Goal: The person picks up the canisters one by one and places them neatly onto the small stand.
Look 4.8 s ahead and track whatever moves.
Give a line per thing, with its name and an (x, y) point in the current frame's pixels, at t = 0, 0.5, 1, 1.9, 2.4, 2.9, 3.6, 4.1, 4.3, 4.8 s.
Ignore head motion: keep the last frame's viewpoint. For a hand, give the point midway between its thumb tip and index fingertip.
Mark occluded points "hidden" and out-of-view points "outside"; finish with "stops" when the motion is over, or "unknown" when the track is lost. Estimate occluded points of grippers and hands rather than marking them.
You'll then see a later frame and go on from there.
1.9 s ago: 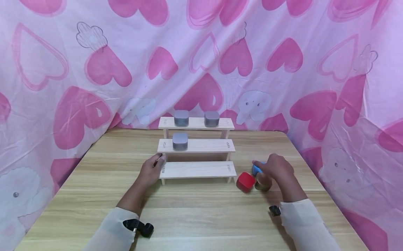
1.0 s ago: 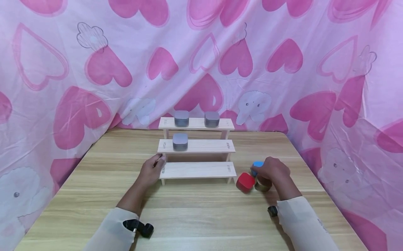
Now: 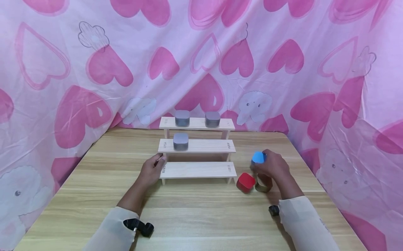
blue square canister: (258, 160) (257, 156) (254, 153) (238, 148) (226, 144) (217, 142) (214, 143) stops
right hand: (260, 163) (259, 157) (256, 154) (239, 149) (227, 142) (218, 140) (214, 140) (214, 140) (214, 140) (218, 141)

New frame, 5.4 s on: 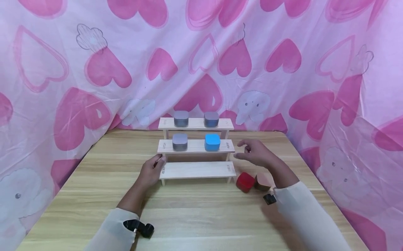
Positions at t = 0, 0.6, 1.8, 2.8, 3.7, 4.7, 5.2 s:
right hand: (236, 152) (246, 167) (248, 181) (246, 187) (246, 188) (244, 186) (241, 182)

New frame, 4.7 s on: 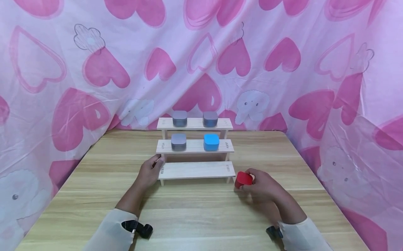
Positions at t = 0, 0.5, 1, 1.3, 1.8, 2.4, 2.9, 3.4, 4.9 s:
red square canister: (244, 181) (240, 176) (225, 172) (215, 170) (201, 168) (186, 166) (180, 166) stops
right hand: (244, 186) (240, 181) (225, 177) (214, 174) (198, 171) (184, 170) (178, 169) (175, 169) (196, 171)

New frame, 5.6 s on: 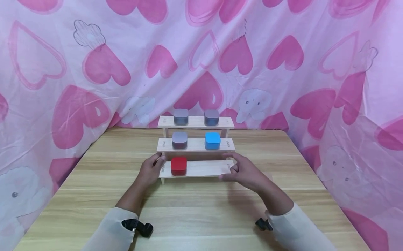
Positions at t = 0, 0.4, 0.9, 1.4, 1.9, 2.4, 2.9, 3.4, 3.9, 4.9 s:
gold square canister: (263, 181) (263, 181) (263, 181) (263, 181) (263, 181) (264, 181) (264, 180) (264, 180) (263, 179) (255, 171)
right hand: (221, 167) (237, 166) (254, 170) (263, 174) (264, 178) (266, 182) (265, 183) (264, 184) (262, 183) (256, 174)

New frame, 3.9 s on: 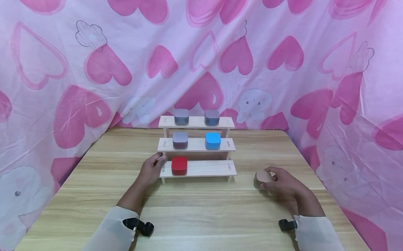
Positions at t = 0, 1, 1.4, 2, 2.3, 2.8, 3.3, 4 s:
gold square canister: (263, 179) (255, 171) (248, 170) (233, 167) (228, 165) (221, 163) (216, 165) (214, 165)
right hand: (262, 183) (256, 174) (248, 173) (232, 170) (228, 168) (220, 166) (215, 168) (213, 168)

